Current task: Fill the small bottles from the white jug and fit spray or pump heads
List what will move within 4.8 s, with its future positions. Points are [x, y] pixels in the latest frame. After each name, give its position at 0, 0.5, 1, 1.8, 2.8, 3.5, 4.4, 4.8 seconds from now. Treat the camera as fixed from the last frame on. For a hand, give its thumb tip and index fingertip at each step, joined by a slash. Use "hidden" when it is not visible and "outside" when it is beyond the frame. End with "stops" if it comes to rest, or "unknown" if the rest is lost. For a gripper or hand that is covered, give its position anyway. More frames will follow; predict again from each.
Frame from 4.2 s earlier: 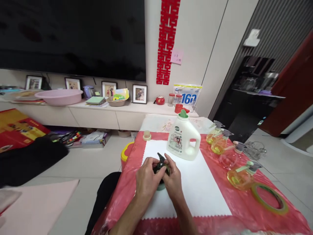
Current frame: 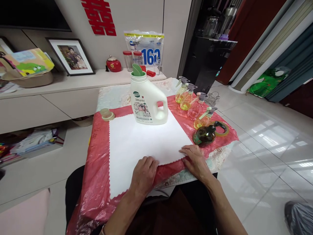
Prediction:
left hand: [152, 164]/[158, 164] [153, 165]/[158, 168] [154, 170]/[157, 171] [130, 155]/[127, 143] [130, 155]/[127, 143] [138, 156]/[138, 145] [140, 155]/[130, 141] [142, 156]/[134, 141]
right hand: [185, 157]/[180, 151] [182, 154]/[179, 156] [181, 156]/[180, 158] [174, 150]/[171, 145] [149, 155]/[148, 159] [147, 152]/[146, 155] [148, 152]/[150, 136] [149, 153]/[150, 136]

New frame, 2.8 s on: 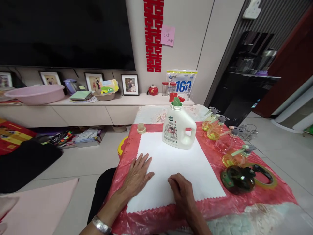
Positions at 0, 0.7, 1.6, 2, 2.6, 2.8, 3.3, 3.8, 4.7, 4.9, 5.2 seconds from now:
left hand: [151, 172]/[151, 159] [161, 177]/[162, 165] [162, 177]/[156, 159] [163, 177]/[159, 160] [163, 178]/[160, 159] [164, 177]/[160, 159] [164, 177]/[161, 159] [163, 178]/[161, 159] [163, 178]/[161, 158] [163, 178]/[161, 159] [163, 179]/[164, 163]
right hand: [171, 179]/[170, 184] [171, 176]/[168, 179] [170, 176]/[175, 159] [171, 177]/[175, 159] [170, 178]/[174, 158] [170, 177]/[174, 158] [170, 176]/[174, 158] [171, 177]/[174, 158] [171, 178]/[173, 158] [171, 177]/[173, 158] [171, 177]/[171, 160]

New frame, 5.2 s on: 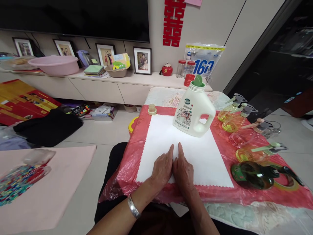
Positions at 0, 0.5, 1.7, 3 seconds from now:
left hand: [170, 160]/[172, 147] [166, 161]/[173, 154] [203, 91]/[196, 81] [172, 157]/[174, 148]
right hand: [178, 160]/[180, 145] [179, 161]/[174, 150] [179, 160]/[174, 151] [259, 181]/[301, 187]

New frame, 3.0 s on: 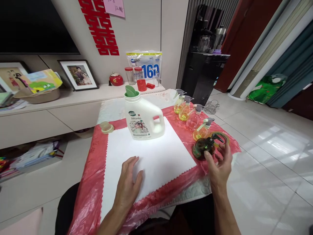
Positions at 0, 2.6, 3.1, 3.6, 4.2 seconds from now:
dark green round bottle: [202, 149] hidden hidden [173, 142] [155, 92]
black pump head with tube: [215, 137] hidden hidden [116, 148] [119, 151]
left hand: [139, 170]/[138, 158] [104, 100]/[112, 101] unknown

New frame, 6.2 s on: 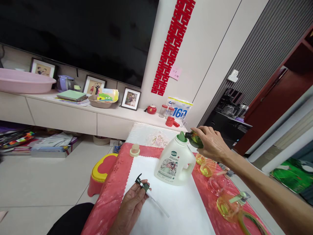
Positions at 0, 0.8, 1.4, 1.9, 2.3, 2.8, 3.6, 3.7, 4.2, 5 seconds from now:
dark green round bottle: [196, 140] [196, 140] [196, 139] [196, 139] [196, 138] [196, 136] [197, 133] [196, 132] [197, 130] [196, 128]
right hand: [203, 146]/[192, 130] [202, 146]/[191, 130] [203, 146]/[190, 130] [204, 145]/[190, 130] [204, 143]/[190, 129] [204, 140]/[190, 128] [203, 136]/[189, 127] [204, 135]/[189, 127] [205, 134]/[188, 127] [202, 132]/[186, 129]

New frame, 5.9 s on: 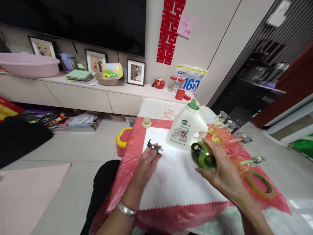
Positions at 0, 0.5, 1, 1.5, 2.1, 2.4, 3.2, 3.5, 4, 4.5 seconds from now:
dark green round bottle: [203, 156] [191, 171] [167, 179] [169, 180] [170, 180] stops
black pump head with tube: [155, 148] [152, 149] [154, 162] [162, 165] [163, 168] [162, 168] [164, 166] [164, 166] [167, 166] [166, 169]
left hand: [157, 149]/[156, 145] [157, 152]/[152, 148] [162, 170]/[156, 158] [167, 175]/[167, 164] [173, 179]/[168, 164] [172, 176]/[167, 165] [176, 180]/[161, 155] [175, 177]/[161, 156] [175, 179]/[165, 160] [173, 178]/[168, 160]
right hand: [200, 164]/[204, 140] [193, 182]/[189, 159] [166, 192]/[169, 164] [166, 190]/[170, 165] [167, 189]/[172, 166] stops

